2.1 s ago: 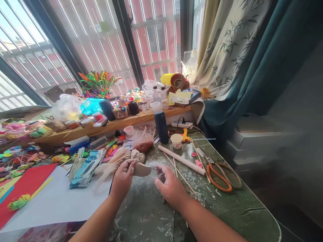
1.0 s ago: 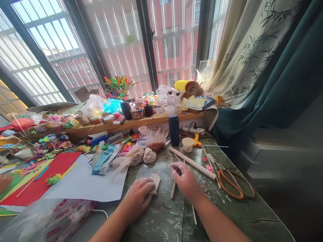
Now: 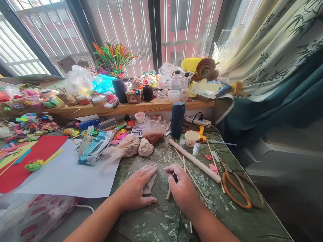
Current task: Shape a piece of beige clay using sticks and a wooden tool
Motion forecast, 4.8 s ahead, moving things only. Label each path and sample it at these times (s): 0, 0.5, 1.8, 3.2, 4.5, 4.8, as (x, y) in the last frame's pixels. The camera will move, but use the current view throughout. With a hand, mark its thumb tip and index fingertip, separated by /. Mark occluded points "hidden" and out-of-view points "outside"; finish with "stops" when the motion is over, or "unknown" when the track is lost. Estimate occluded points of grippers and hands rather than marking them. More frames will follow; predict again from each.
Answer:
wooden-handled sculpting tool: (170, 191) (170, 191) hidden hidden (162, 204) (165, 196)
left hand: (153, 202)/(157, 168) (149, 193)/(159, 174) (148, 193)/(157, 178) (149, 192)/(157, 176) (145, 205)/(151, 163) (146, 202)/(151, 164)
right hand: (170, 177)/(164, 172) (173, 186)/(164, 184) (150, 185)/(149, 183) (150, 185)/(147, 187) (160, 211)/(155, 200) (159, 209)/(160, 190)

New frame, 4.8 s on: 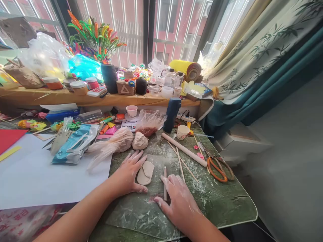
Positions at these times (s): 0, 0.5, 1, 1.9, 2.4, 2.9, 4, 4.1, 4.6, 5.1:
flat beige clay slab: (145, 173) (151, 171) stops
wooden-handled sculpting tool: (165, 184) (174, 172) hidden hidden hidden hidden (161, 166) (155, 156) stops
left hand: (146, 194)/(147, 157) (155, 184)/(149, 156) (155, 182)/(157, 159) (155, 184)/(157, 161) (156, 183)/(157, 160) (156, 184)/(157, 160) (153, 186)/(157, 159) stops
right hand: (161, 197)/(161, 180) (171, 181)/(165, 173) (164, 173)/(157, 162) (166, 182)/(154, 173) (165, 180)/(155, 169) (165, 186)/(155, 179) (165, 177)/(161, 166) (167, 184)/(162, 171) (162, 191)/(163, 173) (162, 186)/(160, 170)

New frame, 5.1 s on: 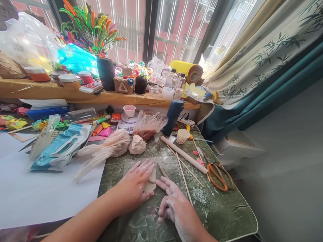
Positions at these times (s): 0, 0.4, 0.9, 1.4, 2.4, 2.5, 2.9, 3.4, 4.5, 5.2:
flat beige clay slab: (151, 179) (150, 180) (149, 180) (148, 180) (147, 180) (147, 181) (148, 175) (152, 176) (147, 174) (148, 178)
left hand: (151, 194)/(156, 167) (151, 195)/(155, 167) (150, 195)/(155, 167) (146, 200)/(149, 163) (145, 197)/(152, 166) (145, 196)/(153, 167) (150, 194)/(153, 197) (148, 183)/(156, 178) (145, 173)/(141, 168) (146, 183)/(151, 183)
right hand: (162, 198)/(159, 178) (157, 193)/(160, 173) (156, 186)/(158, 168) (156, 186)/(155, 174) (162, 180)/(159, 171) (162, 181)/(158, 172) (163, 178)/(160, 169) (163, 178)/(161, 169) (162, 178)/(156, 173) (164, 175)/(161, 166)

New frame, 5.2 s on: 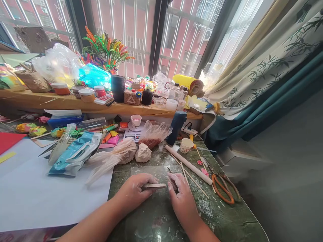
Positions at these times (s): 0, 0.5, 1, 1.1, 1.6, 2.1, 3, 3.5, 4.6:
flat beige clay slab: (154, 186) (158, 188) (158, 181) (157, 181) (152, 193) (159, 184) (151, 191) (155, 185) (153, 185)
left hand: (153, 190)/(158, 190) (156, 194)/(161, 188) (154, 181)/(155, 176) (152, 181)/(153, 179) (144, 165)/(147, 169) (145, 166)/(147, 172) (145, 166)/(148, 172) (149, 173)/(151, 176) (153, 181)/(151, 175)
right hand: (170, 183)/(167, 174) (157, 196)/(158, 175) (160, 192)/(162, 169) (160, 189)/(161, 171) (158, 196)/(152, 193) (154, 187)/(153, 193) (150, 190)/(148, 192) (154, 187)/(151, 187) (153, 187)/(151, 181)

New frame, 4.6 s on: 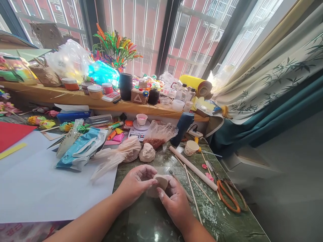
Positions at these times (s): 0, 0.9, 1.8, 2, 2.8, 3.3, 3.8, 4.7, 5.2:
flat beige clay slab: (157, 186) (161, 183) (166, 181) (163, 185) (162, 183) (156, 181) (157, 183) (161, 183) (162, 182)
left hand: (158, 182)/(156, 176) (158, 183)/(159, 177) (151, 170)/(154, 169) (149, 165)/(151, 168) (159, 188)/(160, 179) (154, 184)/(156, 179) (156, 186)/(156, 185) (155, 182)/(151, 181) (155, 185)/(157, 182)
right hand: (158, 188)/(155, 181) (159, 189)/(156, 182) (165, 183)/(163, 183) (164, 190)/(160, 189) (163, 183)/(161, 180) (160, 185)/(158, 183) (160, 189)/(158, 185) (160, 187)/(160, 180) (160, 186)/(157, 184)

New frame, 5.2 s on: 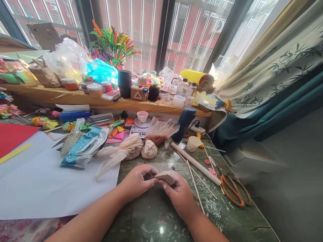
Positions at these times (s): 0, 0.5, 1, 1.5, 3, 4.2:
flat beige clay slab: (165, 178) (168, 177) (164, 175) (159, 175) (161, 181) (159, 181)
left hand: (157, 181)/(159, 178) (154, 168)/(156, 170) (157, 180)/(160, 176) (157, 175)/(157, 168) (154, 183)/(158, 179) (154, 169)/(155, 169)

